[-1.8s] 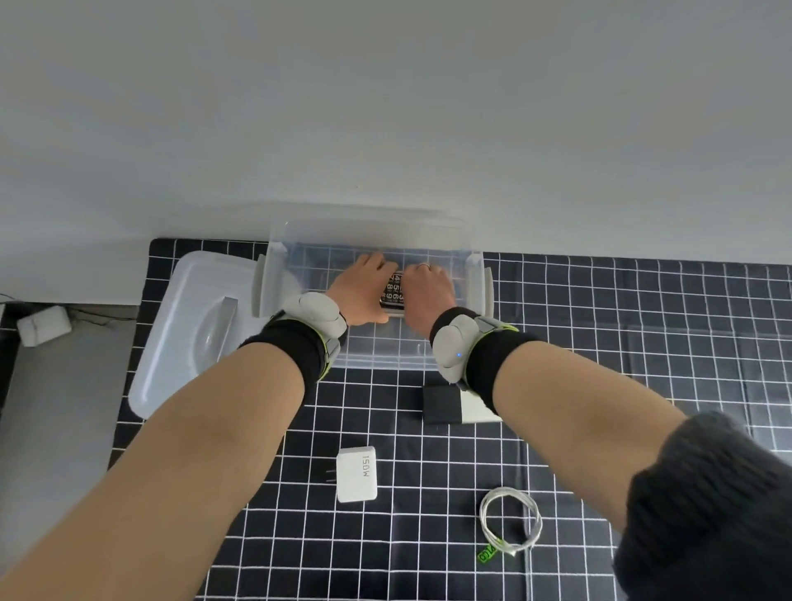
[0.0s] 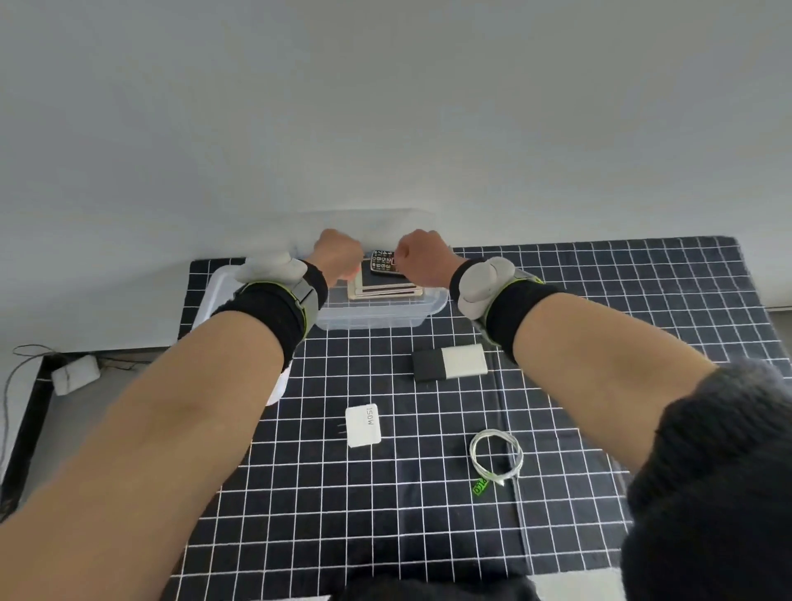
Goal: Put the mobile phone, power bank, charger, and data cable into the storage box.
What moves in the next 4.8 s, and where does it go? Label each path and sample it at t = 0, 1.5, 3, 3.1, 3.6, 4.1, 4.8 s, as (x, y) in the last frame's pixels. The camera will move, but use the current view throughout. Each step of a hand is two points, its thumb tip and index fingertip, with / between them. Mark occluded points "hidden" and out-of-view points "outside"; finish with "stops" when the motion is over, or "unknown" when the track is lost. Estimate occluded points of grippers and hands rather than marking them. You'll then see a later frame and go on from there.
black and white power bank: (449, 363) (467, 363) (382, 308) stops
left hand: (357, 251)/(364, 250) (439, 370)/(426, 365) (355, 306)/(348, 295) (351, 303)/(357, 307) (341, 273)/(344, 276) (338, 267)/(343, 268) (327, 255)/(333, 259)
right hand: (404, 253)/(403, 267) (499, 375)/(500, 378) (394, 290)/(394, 296) (398, 288)/(402, 293) (408, 266)/(401, 262) (401, 265)/(394, 267) (412, 257)/(408, 261)

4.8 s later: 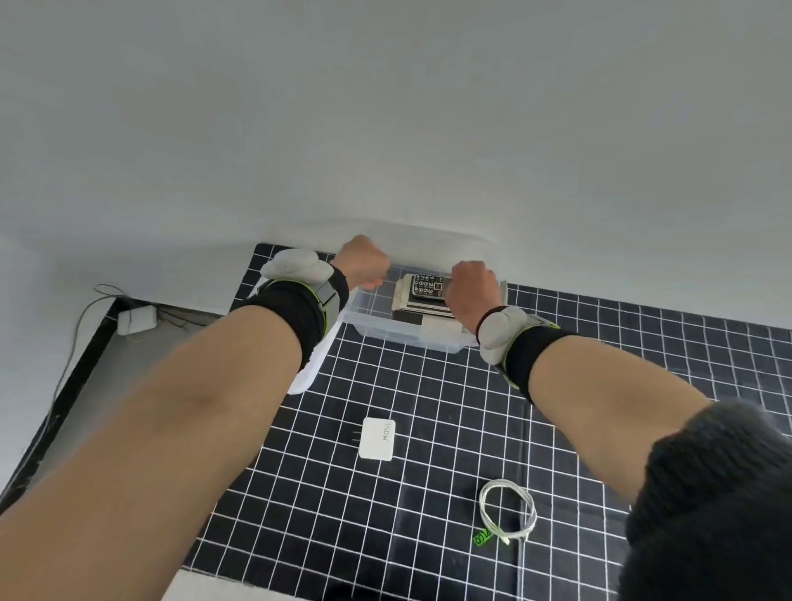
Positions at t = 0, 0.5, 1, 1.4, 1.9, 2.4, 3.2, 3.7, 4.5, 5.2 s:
white charger block: (376, 439) (376, 439) (369, 428) (384, 352) (402, 275) (391, 282) (375, 285) stops
coiled white cable with green tag: (507, 511) (507, 511) (507, 511) (507, 511) (507, 511) (507, 511) (507, 511) (507, 511) (507, 511) (483, 386)
left hand: (382, 264)/(387, 269) (340, 376)/(344, 385) (310, 402)/(316, 404) (319, 336)/(324, 336) (389, 275)/(388, 278) (338, 230)/(361, 232) (305, 241)/(326, 240) (319, 239)/(344, 241) (458, 481)/(463, 487) (467, 381)/(463, 375)
right hand: (463, 283)/(459, 286) (400, 395)/(404, 388) (362, 455)/(366, 413) (366, 378)/(374, 329) (391, 298)/(408, 249) (386, 301)/(399, 265) (380, 292)/(382, 272) (427, 278)/(422, 267) (542, 499)/(548, 503) (512, 392)/(515, 412)

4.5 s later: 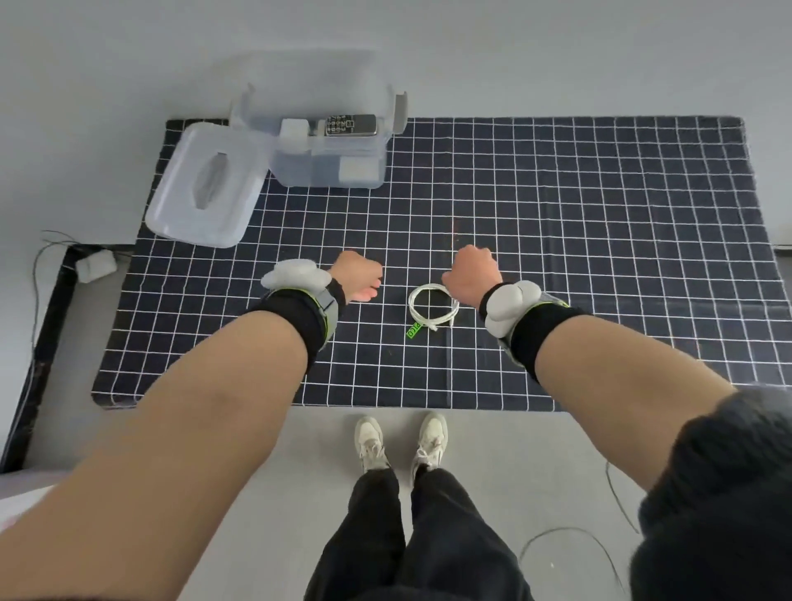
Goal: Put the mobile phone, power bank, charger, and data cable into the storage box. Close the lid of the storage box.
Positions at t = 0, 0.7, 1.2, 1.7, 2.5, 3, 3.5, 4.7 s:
coiled white cable with green tag: (433, 306) (372, 160) (301, 102) (289, 149) (288, 148) (288, 148) hidden hidden
white box lid with gray handle: (210, 183) (210, 183) (210, 183) (210, 183) (190, 172) (146, 79) (253, 92) (320, 93)
left hand: (377, 272)/(382, 276) (353, 152)/(352, 153) (195, 52)/(191, 43) (191, 126)/(197, 144) (188, 174)/(171, 166) (155, 21)/(125, 77) (273, 66)/(232, 81) (306, 86)/(318, 81)
right hand: (454, 275)/(460, 278) (398, 158)/(403, 177) (321, 89)/(330, 97) (308, 145)/(318, 145) (304, 96)/(310, 115) (332, 38)/(338, 61) (405, 58)/(406, 83) (382, 99)/(397, 100)

